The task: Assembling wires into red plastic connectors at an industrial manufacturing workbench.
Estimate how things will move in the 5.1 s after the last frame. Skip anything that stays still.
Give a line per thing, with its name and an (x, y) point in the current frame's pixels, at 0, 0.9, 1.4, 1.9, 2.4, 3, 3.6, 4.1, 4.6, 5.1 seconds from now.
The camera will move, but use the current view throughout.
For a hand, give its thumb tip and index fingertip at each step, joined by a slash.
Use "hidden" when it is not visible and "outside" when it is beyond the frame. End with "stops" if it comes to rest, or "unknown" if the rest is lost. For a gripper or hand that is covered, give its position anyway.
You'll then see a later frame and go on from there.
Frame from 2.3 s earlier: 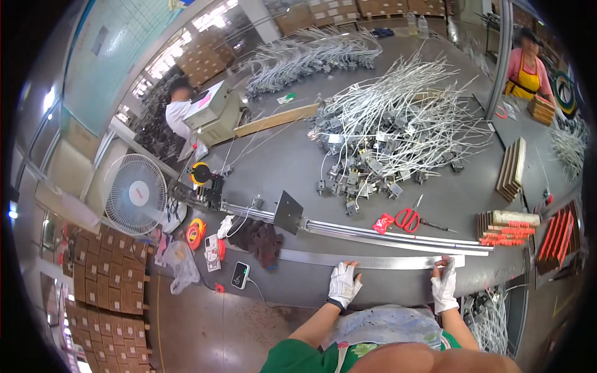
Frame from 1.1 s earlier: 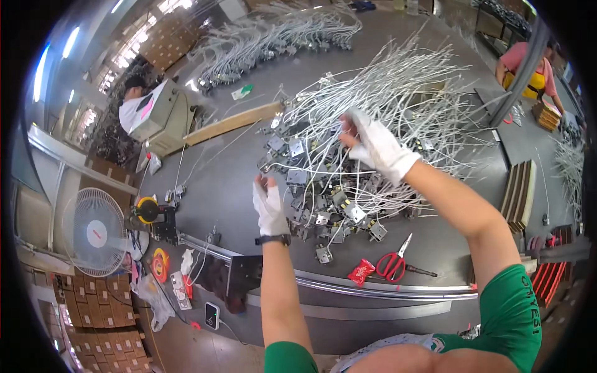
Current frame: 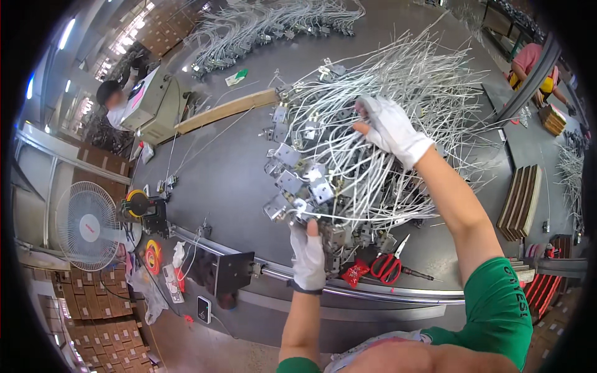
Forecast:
bundle of white wires with metal switches: (364, 149) (383, 147) (391, 132) stops
white wire with metal switch: hidden (339, 277) (346, 305) (324, 327) (344, 365) (430, 337) (455, 325) (449, 326) (452, 329) (447, 350)
left hand: (312, 220)/(300, 207) (343, 296)/(337, 282) (359, 326)/(353, 313) (322, 353)/(324, 344) outside/(324, 372) (419, 344)/(426, 337) (447, 329)/(451, 326) (443, 327)/(446, 324) (448, 330)/(451, 327) (443, 351)/(445, 347)
right hand: (357, 126)/(361, 108) (382, 155)/(383, 134) (432, 268)/(451, 244) (357, 309)/(373, 303) (407, 334)/(387, 332) (471, 324)/(468, 315) (480, 316)/(477, 311) (452, 327)/(447, 326) (458, 334)/(455, 326) (452, 354)/(454, 348)

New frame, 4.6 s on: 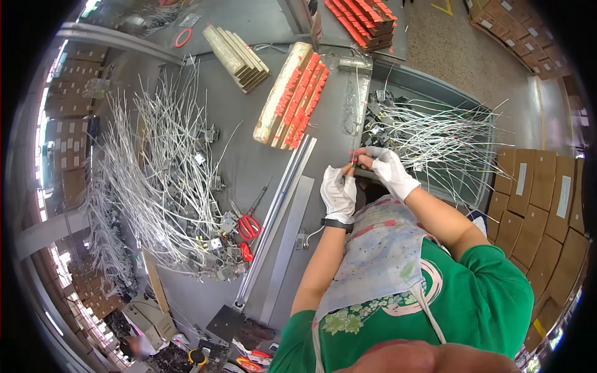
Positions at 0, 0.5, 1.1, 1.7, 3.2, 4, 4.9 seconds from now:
white wire with metal switch: (354, 163) (342, 201) (391, 175) hidden hidden hidden hidden
white wire with metal switch: hidden hidden hidden hidden (352, 160) (349, 171) (348, 174)
left hand: (352, 170)/(349, 165) (339, 208)/(336, 203) (321, 197)/(310, 187) (234, 218)/(210, 215) (349, 184)/(348, 174) (353, 177)/(350, 169) (349, 189)/(343, 175)
right hand: (361, 158)/(356, 155) (351, 196)/(348, 189) (414, 150)/(416, 140) (331, 190)/(327, 181) (359, 102)/(356, 100) (320, 120)/(320, 120) (353, 164)/(358, 146)

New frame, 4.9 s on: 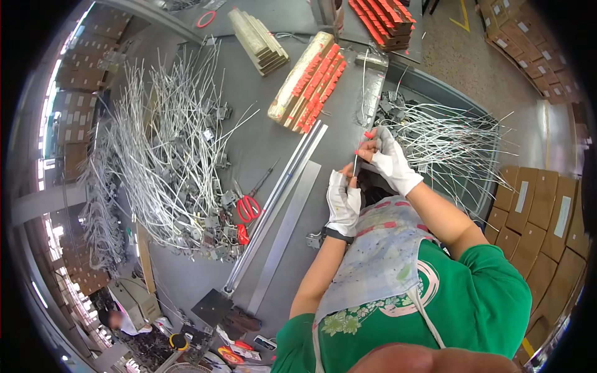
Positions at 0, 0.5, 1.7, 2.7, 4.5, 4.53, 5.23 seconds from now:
white wire with metal switch: (355, 163) (344, 194) (315, 245) (440, 145) hidden hidden hidden
left hand: (354, 178)/(351, 164) (344, 217)/(341, 194) (315, 256)/(313, 247) (217, 234)/(199, 232) (363, 166)/(362, 156) stops
right hand: (362, 153)/(367, 137) (353, 185)/(360, 173) (313, 239)/(322, 213) (463, 141)/(460, 135) (377, 115)/(372, 116) (381, 123)/(377, 124) (368, 148)/(374, 140)

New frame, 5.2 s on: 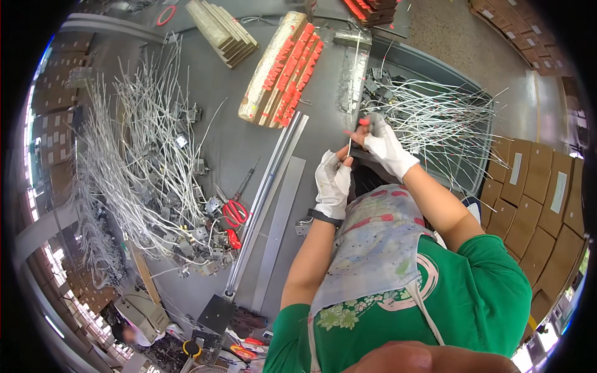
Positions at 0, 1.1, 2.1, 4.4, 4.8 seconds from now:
white wire with metal switch: (350, 147) (448, 114) hidden hidden hidden
white wire with metal switch: hidden (231, 216) (296, 202) (345, 166) (342, 180)
left hand: (351, 159)/(346, 147) (248, 242)/(231, 242) (293, 229)/(291, 214) (346, 185)/(343, 173) (339, 196)/(343, 188)
right hand: (354, 136)/(360, 125) (483, 98)/(478, 99) (304, 196)/(294, 166) (351, 156)/(349, 138) (352, 185)/(356, 154)

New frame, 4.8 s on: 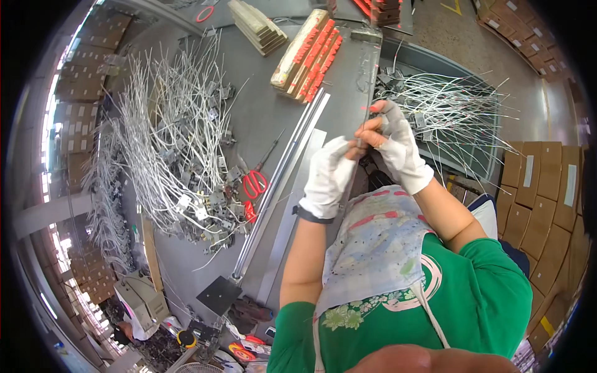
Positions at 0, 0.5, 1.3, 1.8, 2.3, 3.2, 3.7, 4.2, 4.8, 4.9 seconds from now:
white wire with metal switch: (359, 140) (451, 88) hidden hidden hidden hidden hidden hidden hidden hidden
white wire with metal switch: hidden (282, 202) (317, 181) (362, 127) (369, 121) (360, 123) (384, 114) (440, 79) hidden hidden
white wire with metal switch: hidden hidden (216, 263) (216, 263) (216, 263) (216, 263) (216, 263) (216, 269) (198, 295) (201, 295)
left hand: (356, 151)/(360, 143) (343, 186)/(343, 173) (315, 197)/(313, 182) (356, 147)/(358, 136) (365, 133)/(365, 121) (354, 134)/(353, 127) (358, 142)/(357, 122) (217, 258)/(216, 262) (220, 287)/(220, 277) (231, 288)/(231, 278)
right hand: (368, 131)/(370, 110) (480, 77)/(472, 78) (321, 161)/(308, 150) (367, 84)/(360, 84) (379, 104)/(377, 109) (369, 109)/(363, 107) (408, 85)/(405, 81) (469, 85)/(467, 84) (315, 83)/(314, 89) (309, 83)/(310, 91)

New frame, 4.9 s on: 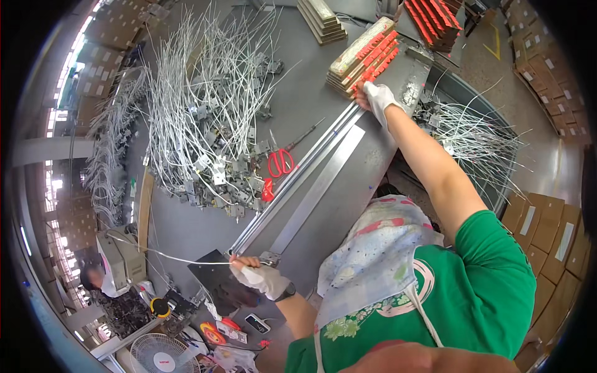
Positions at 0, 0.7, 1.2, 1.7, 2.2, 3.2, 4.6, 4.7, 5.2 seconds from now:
white wire with metal switch: (196, 263) (209, 234) (215, 222) (280, 205) (328, 150) (361, 169) (400, 141) stops
small red tape strips: (361, 86) (362, 89) (362, 85) (369, 86) (363, 160) (372, 124) (418, 135) (415, 131) (418, 126)
left hand: (230, 262)/(232, 252) (247, 238)/(251, 231) (255, 231)/(261, 224) (291, 219)/(296, 216) (349, 175)/(350, 172) (356, 203)/(351, 197) (391, 156)/(375, 133) (390, 153)/(374, 129) (390, 157)/(376, 134)
right hand: (359, 81)/(358, 89) (361, 88)/(358, 91) (361, 83)/(361, 90) (369, 89)/(373, 88) (363, 166)/(373, 154) (374, 130)/(367, 124) (413, 139)/(412, 137) (410, 135)/(411, 133) (410, 127)/(411, 128)

